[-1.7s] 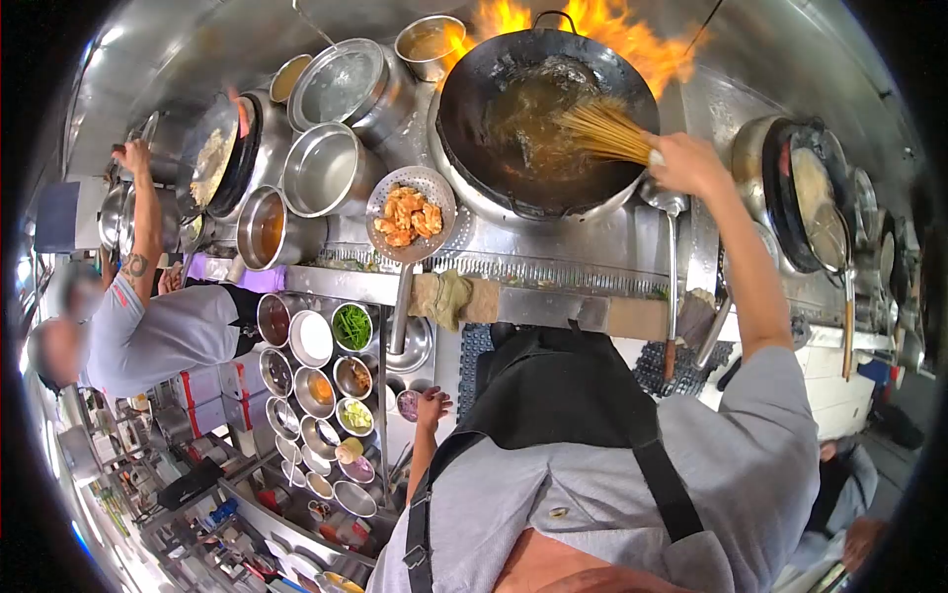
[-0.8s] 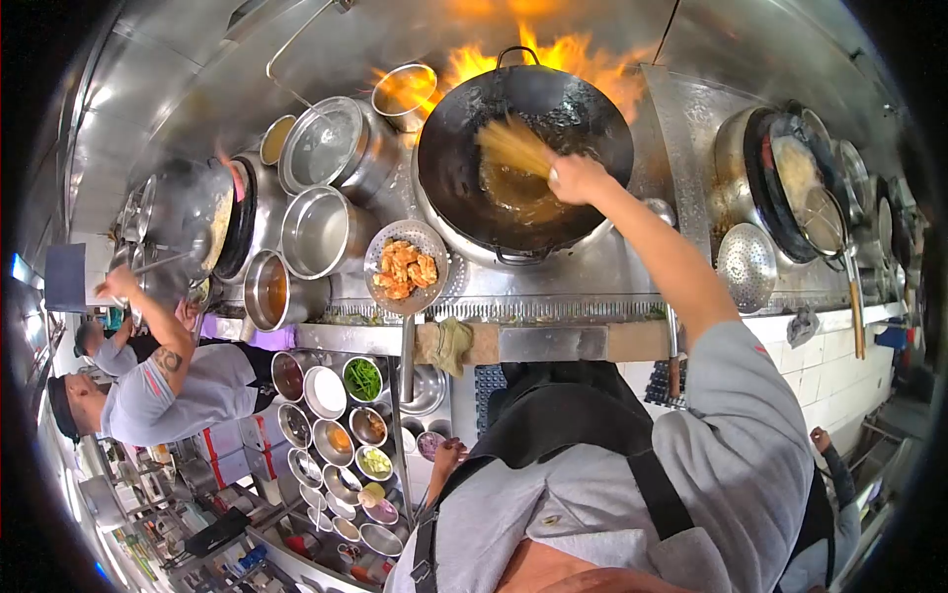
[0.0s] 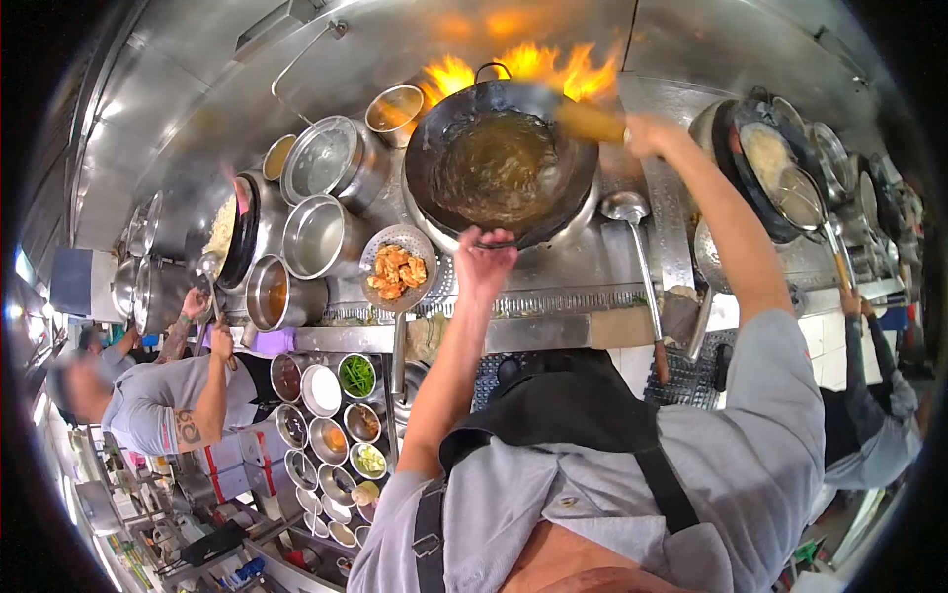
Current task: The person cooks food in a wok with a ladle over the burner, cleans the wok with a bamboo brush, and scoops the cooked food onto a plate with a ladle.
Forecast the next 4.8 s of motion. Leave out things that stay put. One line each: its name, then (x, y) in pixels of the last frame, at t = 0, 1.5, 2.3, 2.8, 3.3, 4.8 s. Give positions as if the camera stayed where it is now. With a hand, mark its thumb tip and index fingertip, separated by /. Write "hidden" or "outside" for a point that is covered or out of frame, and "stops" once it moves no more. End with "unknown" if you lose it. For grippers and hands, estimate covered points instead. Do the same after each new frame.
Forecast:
black wok: (501, 163) (482, 193) (491, 182) (497, 162) (504, 154) (493, 163)
bamboo brush: (592, 123) (572, 215) (537, 165) (473, 142) (450, 188) (523, 191)
left hand: (477, 234)/(488, 241) (451, 277)/(445, 298) (442, 248)/(444, 265) (520, 242)/(514, 243) (522, 243)/(513, 249) (577, 386)/(579, 348)
right hand: (623, 154)/(622, 141) (577, 240)/(582, 218) (594, 220)/(586, 170) (508, 167)/(513, 152) (509, 201)/(503, 177) (571, 188)/(549, 162)

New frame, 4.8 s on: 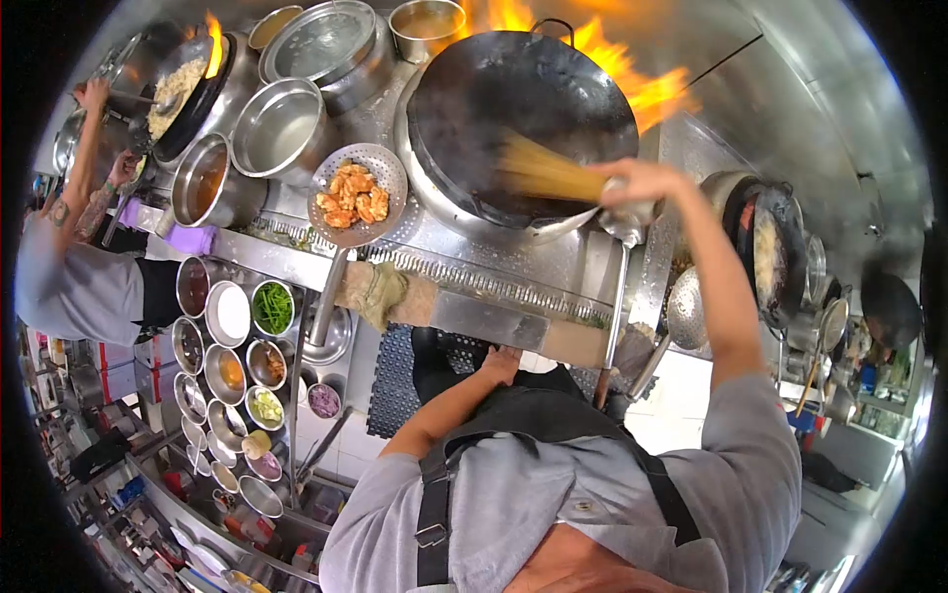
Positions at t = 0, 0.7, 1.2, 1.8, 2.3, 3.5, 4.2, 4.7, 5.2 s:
bamboo brush: (563, 175) (620, 84) (684, 152) (591, 284) (585, 293) stops
small steel bowl: hidden hidden hidden outside outside outside outside outside (288, 592)
left hand: (506, 383)/(519, 344) (473, 367)/(472, 356) (372, 390)/(373, 388) (360, 419)/(362, 414) (407, 501)/(408, 497) outside outside outside outside
right hand: (605, 193)/(590, 154) (621, 132)/(631, 109) (668, 192)/(688, 174) (575, 302)/(589, 279) (431, 436)/(420, 421) (373, 478)/(375, 473) (367, 472)/(368, 464) (371, 468)/(371, 459) (325, 543)/(312, 525)

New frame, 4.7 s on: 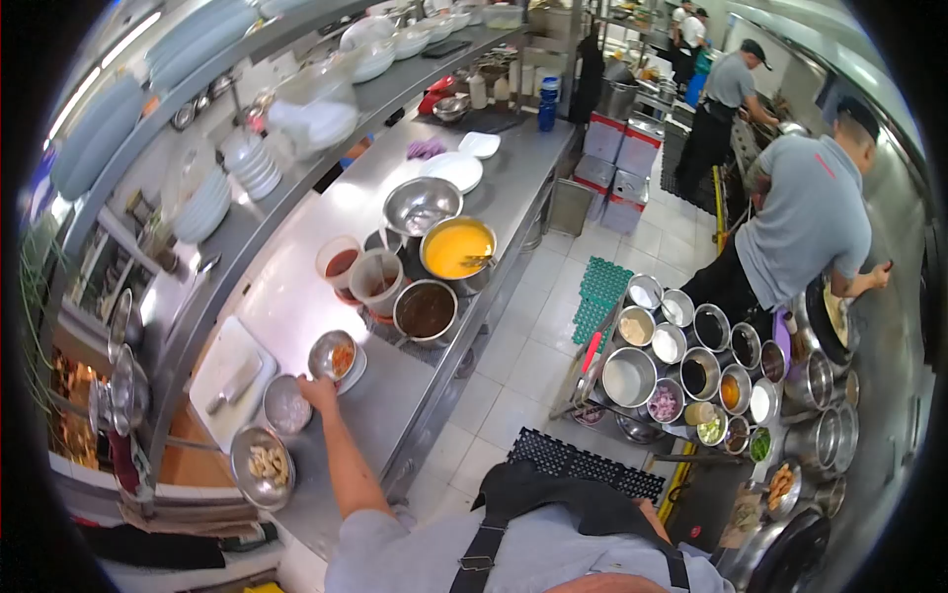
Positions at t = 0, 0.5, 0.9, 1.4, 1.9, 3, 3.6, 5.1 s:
long steel ladle: outside outside outside outside outside hidden hidden (790, 592)
small steel bowl: (333, 356) (584, 402) (768, 538) (811, 582) (796, 590) (405, 428) hidden hidden
fried chicken pieces: (779, 483) (779, 483) (779, 483) (779, 483) (779, 483) (779, 483) (779, 483) (801, 502)
left hand: (320, 378)/(307, 373) (548, 416)/(546, 393) (742, 534)/(755, 516) (725, 543)/(733, 528) (702, 544)/(707, 529) (405, 453)/(403, 445) (565, 483)/(568, 477) (769, 504)/(769, 502)
right hand: (629, 505)/(629, 501) (662, 495)/(662, 474) (757, 556)/(760, 545) outside/(811, 585) outside/(799, 592) (631, 515)/(637, 515) outside/(668, 590) outside

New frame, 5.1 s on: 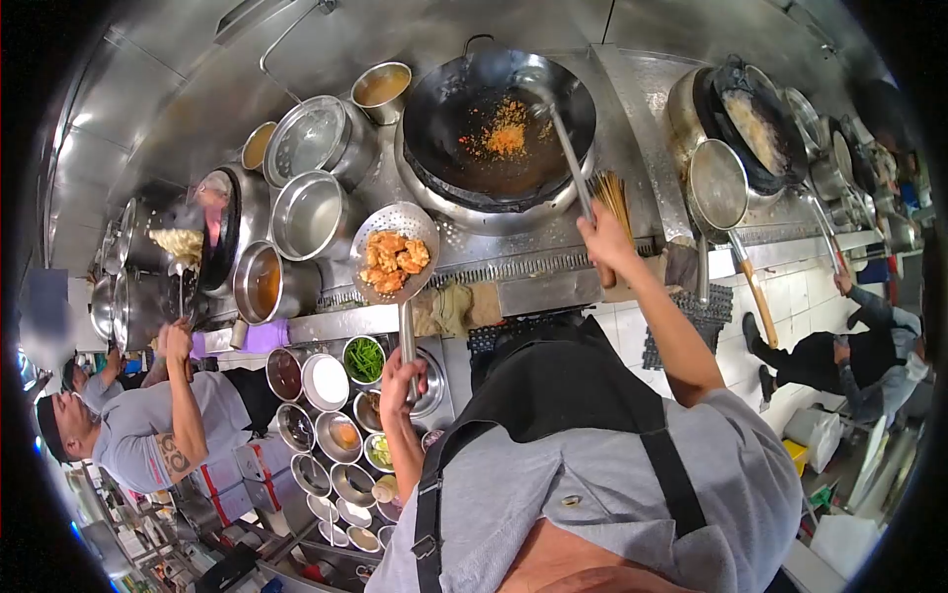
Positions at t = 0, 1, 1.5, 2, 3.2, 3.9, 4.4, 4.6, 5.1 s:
black wok: (499, 126) (499, 126) (499, 126) (499, 126) (501, 159) (499, 126) (499, 137) (500, 156) (502, 138)
long steel ladle: (536, 83) (555, 115) (546, 119) (518, 84) (496, 138) (522, 124) (498, 138) (506, 124) (502, 124)
perforated steel skimmer: (394, 254) (424, 118) (398, 260) (398, 253) stops
olive green cloth: (449, 308) (449, 308) (449, 308) (450, 299) (514, 279) (505, 208) (513, 238) (511, 275) (514, 245)
fried chicken pieces: (393, 259) (510, 133) (523, 118) (506, 133) (511, 82) (496, 120) (513, 114) (515, 94) (510, 98)
left hand: (419, 363)/(416, 355) (446, 248)/(425, 226) (432, 355)/(430, 350) (463, 312)/(440, 283) (513, 252)/(517, 246) (507, 188)/(513, 187) (511, 225)/(514, 224) (512, 247)/(515, 242) (517, 233)/(518, 231)
right hand: (584, 224)/(590, 208) (640, 241)/(640, 216) (662, 216)/(656, 193) (595, 171)/(592, 169) (614, 258)/(610, 227) (616, 254)/(616, 223) (597, 234)/(592, 203) (600, 238)/(600, 205) (590, 228)/(587, 196)

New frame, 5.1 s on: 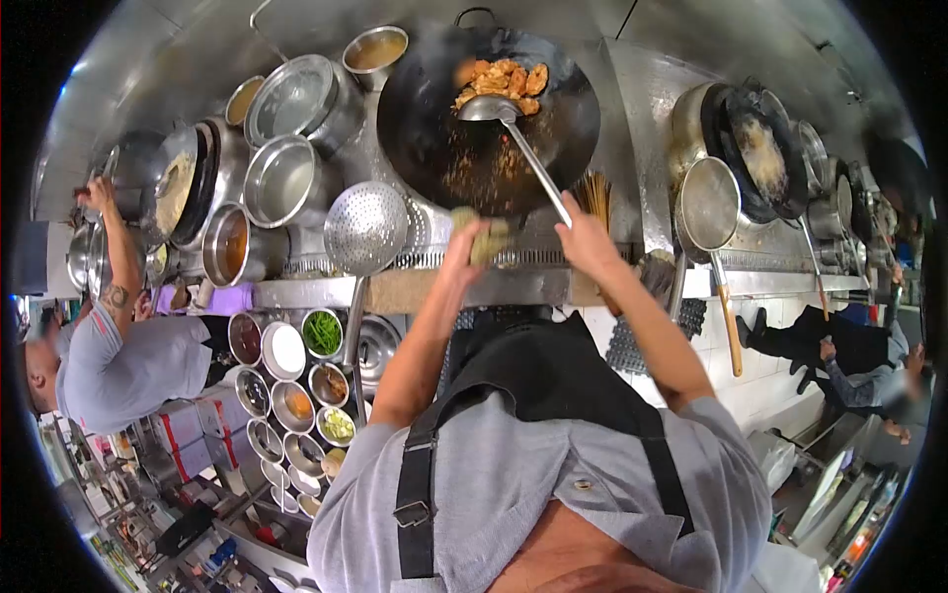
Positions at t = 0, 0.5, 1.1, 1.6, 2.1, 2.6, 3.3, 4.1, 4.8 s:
black wok: (489, 123) (486, 109) (482, 138) (485, 131) (480, 139) (492, 124) (490, 138) (483, 133) (488, 181)
long steel ladle: (489, 110) (482, 157) (480, 122) (483, 108) (477, 172) (500, 141) (499, 110) (510, 137) (506, 198)
olive green cloth: (483, 237) (480, 200) (479, 251) (480, 254) (484, 232) (484, 221) (478, 269) (471, 239) (460, 295)
fried chicken pieces: (502, 83) (487, 120) (485, 85) (488, 74) (487, 140) (496, 122) (500, 77) (487, 101) (493, 200)
left hand: (486, 227)/(489, 224) (488, 186)/(488, 186) (480, 238)/(484, 228) (481, 238)/(487, 229) (488, 215)/(492, 212) (485, 206)/(488, 207) (486, 247)/(494, 242) (473, 226)/(480, 221) (464, 279)/(471, 271)
right hand: (564, 233)/(567, 198) (586, 278)/(585, 243) (567, 257)/(573, 222) (557, 237)/(566, 206) (590, 288)/(586, 250) (591, 278)/(593, 247) (576, 240)/(582, 206) (572, 251)/(561, 245) (582, 296)/(551, 292)

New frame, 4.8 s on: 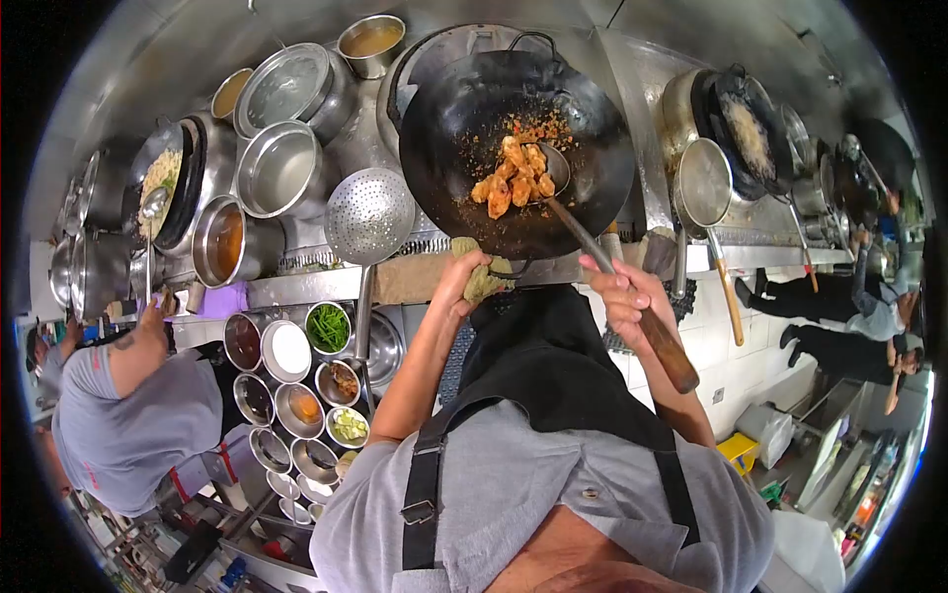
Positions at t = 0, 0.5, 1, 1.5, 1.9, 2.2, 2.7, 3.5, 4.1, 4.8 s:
black wok: (515, 156) (517, 170) (448, 366) (457, 566) outside outside outside outside outside outside
long steel ladle: (542, 169) (526, 164) (432, 339) (437, 573) outside outside outside outside outside outside
olive green cloth: (483, 274) (496, 283) (520, 453) (557, 552) (581, 571) (592, 573) (590, 566) (592, 572) (582, 581) (584, 584)
fried chicken pieces: (514, 176) (518, 159) (420, 323) (436, 567) outside outside outside outside stops
left hand: (488, 256)/(493, 249) (503, 273)/(504, 265) (523, 446)/(504, 430) (552, 558)/(535, 551) (576, 579)/(565, 574) (585, 579)/(580, 576) (588, 573)/(586, 566) (590, 579)/(588, 573) (579, 586)/(579, 584) (582, 591)/(578, 585)
right hand: (620, 261)/(592, 259) (627, 262)/(599, 256) (603, 322)/(574, 336) (520, 513)/(510, 519) outside/(515, 589) outside outside outside outside outside

